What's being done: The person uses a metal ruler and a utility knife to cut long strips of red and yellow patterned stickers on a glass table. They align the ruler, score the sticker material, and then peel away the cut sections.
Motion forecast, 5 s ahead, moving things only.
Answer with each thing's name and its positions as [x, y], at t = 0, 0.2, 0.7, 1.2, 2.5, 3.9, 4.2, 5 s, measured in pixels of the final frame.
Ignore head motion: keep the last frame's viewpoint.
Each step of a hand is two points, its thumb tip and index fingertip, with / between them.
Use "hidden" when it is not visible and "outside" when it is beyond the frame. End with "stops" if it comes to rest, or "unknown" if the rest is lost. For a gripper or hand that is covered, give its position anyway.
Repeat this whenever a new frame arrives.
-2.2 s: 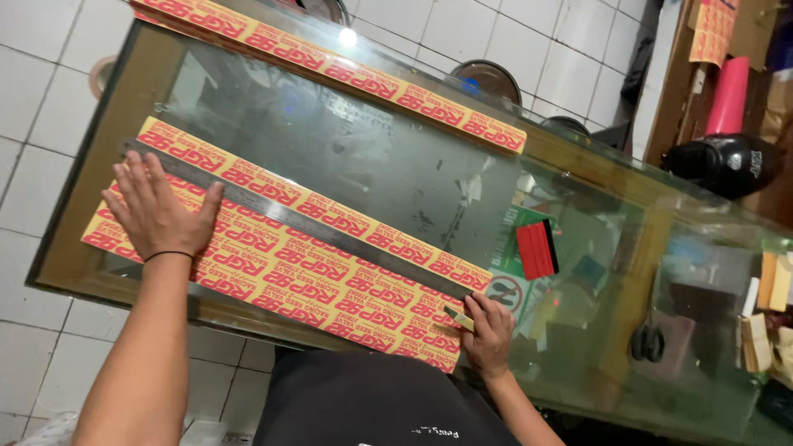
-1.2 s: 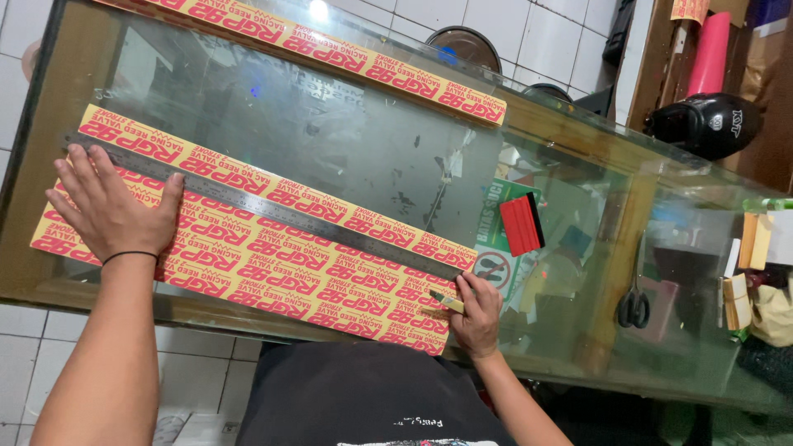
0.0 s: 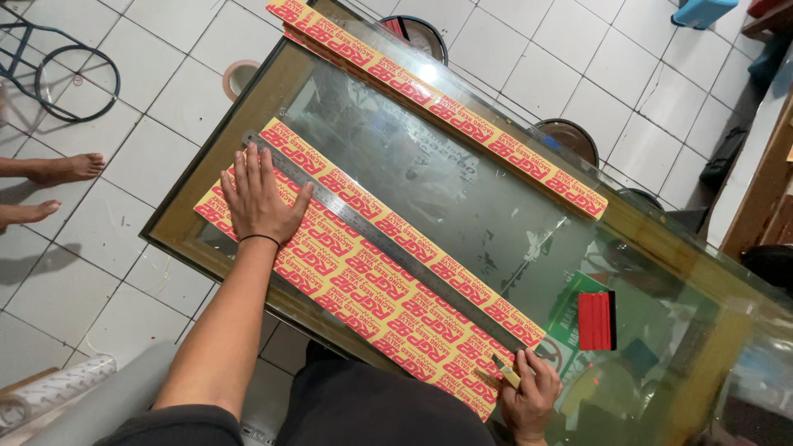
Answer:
long metal ruler: [387, 245] [387, 245] [391, 246] [366, 232] [380, 236] [429, 278] [450, 293] [444, 291]
yellow utility knife: [507, 370] [506, 370] [519, 366] [331, 155] [350, 204] [426, 261] [420, 253] [421, 256]
left hand: [310, 184]/[264, 148] [310, 183]/[265, 150] [331, 198]/[265, 146] [324, 199]/[264, 150] [328, 194]/[265, 147] [439, 278]/[384, 238] [465, 308]/[409, 258] [476, 313]/[409, 259]
right hand: [517, 374]/[522, 354] [514, 370]/[522, 353] [522, 369]/[525, 348] [342, 178]/[344, 170] [370, 217]/[355, 204] [442, 273]/[424, 256] [441, 264]/[423, 253] [441, 266]/[424, 258]

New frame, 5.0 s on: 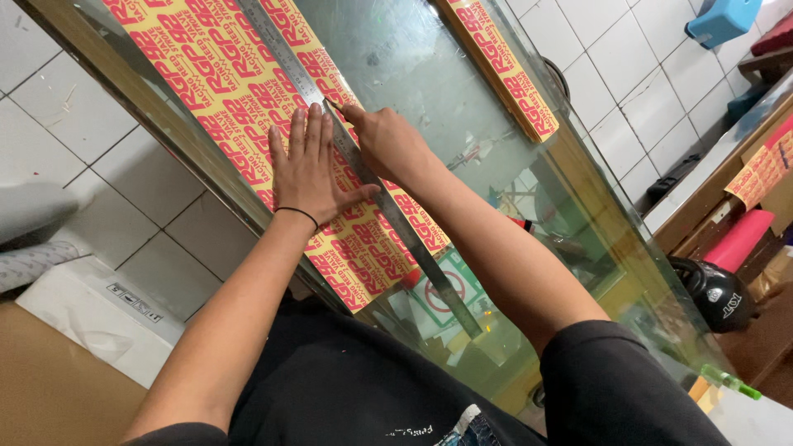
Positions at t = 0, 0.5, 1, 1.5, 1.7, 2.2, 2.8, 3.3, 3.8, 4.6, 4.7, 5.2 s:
long metal ruler: [356, 161] [355, 158] [361, 166] [361, 163] [365, 170] [358, 160] [340, 150] [354, 159] [258, 92] [262, 85] stops
yellow utility knife: [339, 109] [339, 110] [366, 158] [431, 256] [450, 280] [411, 191] [380, 81] [393, 248] [370, 238] [383, 296] [386, 291] [394, 293]
red and yellow sticker sheet: [273, 114] [273, 114] [273, 114] [273, 114] [273, 114] [273, 114] [273, 114] [273, 114] [268, 116] [252, 99] stops
red and yellow sticker strip: hidden hidden hidden hidden [325, 76] [325, 76] [338, 6] outside stops
left hand: [382, 193]/[327, 115] [383, 199]/[328, 115] [369, 194]/[331, 116] [387, 193]/[330, 118] [388, 195]/[329, 119] [381, 193]/[328, 121] [351, 178]/[314, 119] [269, 84]/[266, 33] outside outside outside outside
right hand: [358, 128]/[343, 116] [358, 132]/[344, 116] [370, 189]/[372, 157] [445, 278]/[431, 246] [466, 309]/[450, 278] [405, 206]/[403, 186] [382, 98]/[381, 86] [382, 265]/[397, 239] [358, 256]/[366, 228] [378, 300]/[394, 281] [383, 293]/[402, 277] [385, 301]/[408, 282]

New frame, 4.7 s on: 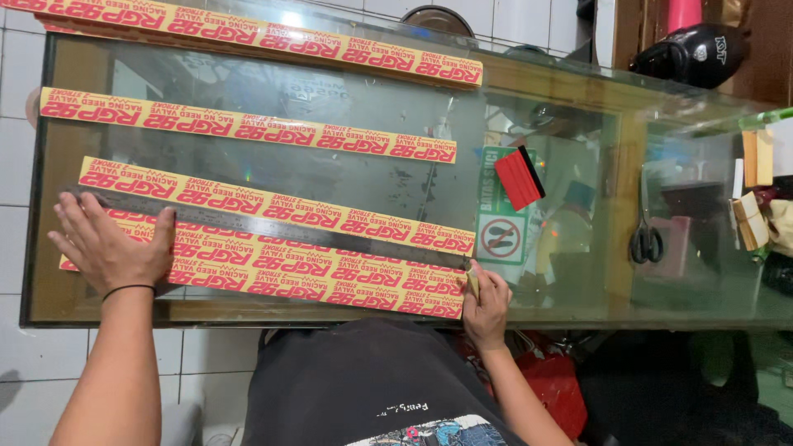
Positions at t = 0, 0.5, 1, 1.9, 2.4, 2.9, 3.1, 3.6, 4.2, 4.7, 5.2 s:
long metal ruler: [275, 229] [273, 225] [271, 227] [289, 232] [291, 230] [290, 230] [282, 227] [268, 226] [249, 225] [264, 219] [272, 227]
yellow utility knife: [472, 282] [477, 278] [478, 278] [482, 280] [482, 280] [483, 280] [492, 275] [168, 182] [115, 180] [216, 205] [220, 194]
left hand: [168, 211]/[83, 195] [170, 208]/[85, 193] [168, 207]/[84, 193] [167, 209]/[78, 193] [165, 210]/[78, 195] [179, 210]/[75, 194] [180, 211]/[75, 192] [186, 213]/[91, 193] [135, 231]/[76, 189] [183, 205]/[87, 191] [284, 234]/[202, 215]
right hand: [471, 286]/[474, 264] [476, 288]/[480, 263] [476, 288]/[481, 265] [479, 288]/[484, 268] [480, 289]/[482, 268] [478, 288]/[483, 267] [485, 267]/[487, 254] [182, 198]/[182, 188] [132, 193]/[141, 187] [232, 214]/[240, 210] [240, 192]/[247, 191]

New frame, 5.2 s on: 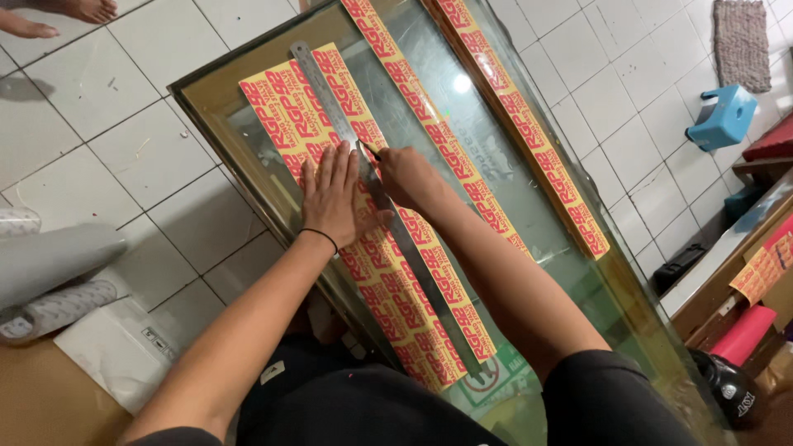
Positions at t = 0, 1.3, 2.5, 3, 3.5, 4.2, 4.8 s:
long metal ruler: [387, 208] [430, 287] [430, 283] [433, 280] [440, 292] [417, 279] [414, 265]
yellow utility knife: [370, 151] [420, 247] [426, 259] [469, 343] [497, 397] [465, 285] [521, 314]
red and yellow sticker strip: hidden hidden hidden hidden [417, 221] [403, 201] [423, 192]
left hand: [390, 220]/[355, 153] [436, 292]/[399, 234] [422, 296]/[401, 233] [442, 305]/[402, 236] [443, 309]/[402, 238] [422, 293]/[397, 247] [358, 113]/[362, 124]
right hand: [384, 164]/[387, 167] [426, 263]/[430, 259] [422, 289]/[434, 273] [474, 359]/[470, 348] [503, 421]/[500, 399] [447, 310]/[467, 306] [503, 328]/[491, 309]

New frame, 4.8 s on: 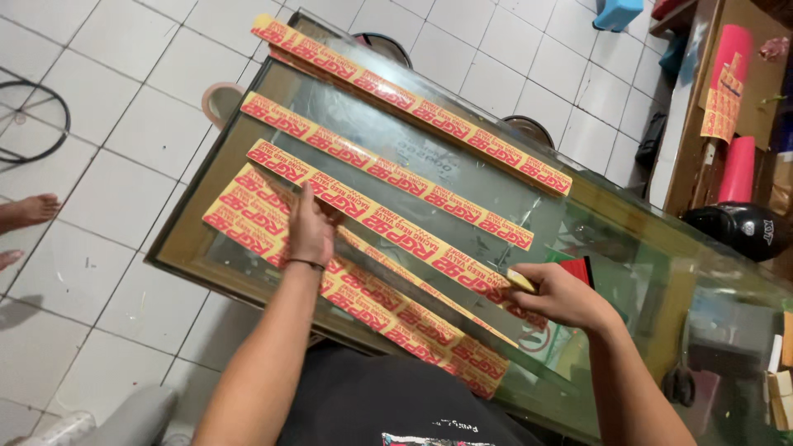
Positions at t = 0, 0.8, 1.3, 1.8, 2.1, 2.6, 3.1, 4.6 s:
long metal ruler: [415, 287] [411, 286] [424, 288] [372, 259] [356, 263] [362, 258] [366, 257] [372, 269]
yellow utility knife: [519, 280] [517, 325] [543, 367] [485, 342] [463, 331] [548, 337] stops
red and yellow sticker strip: [390, 227] [387, 173] stops
left hand: [304, 189]/[313, 194] [311, 235]/[297, 219] [346, 266]/[297, 231] [308, 235]/[268, 215] [293, 217]/[246, 193] [304, 215]/[251, 187] [305, 214]/[253, 187] [322, 232]/[249, 187]
right hand: [512, 299]/[495, 289] [509, 324]/[516, 325] [532, 379]/[546, 367] [485, 352]/[482, 331] [464, 343]/[465, 323] [511, 361]/[559, 327] stops

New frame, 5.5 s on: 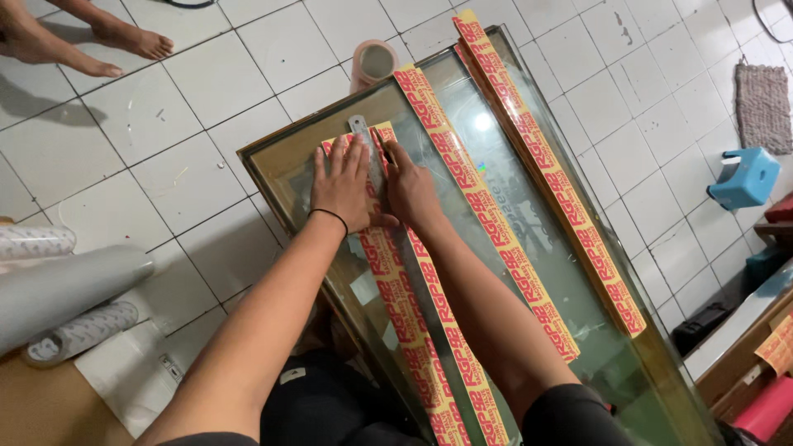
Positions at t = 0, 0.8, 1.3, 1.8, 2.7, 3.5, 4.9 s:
long metal ruler: [413, 275] [414, 274] [416, 279] [412, 273] [422, 290] [426, 299] [413, 269]
yellow utility knife: [388, 155] [402, 222] [418, 244] [415, 251] [451, 334] [473, 406] [474, 345]
left hand: [368, 214]/[368, 147] [395, 221]/[364, 146] [401, 271]/[389, 222] [429, 310]/[400, 239] [463, 394]/[431, 318] [458, 388]/[432, 317] [442, 381]/[431, 319]
right hand: [389, 164]/[383, 141] [402, 244]/[404, 214] [422, 273]/[419, 247] [420, 286]/[421, 250] [464, 358]/[452, 330] [476, 436]/[474, 403] [461, 372]/[479, 362]

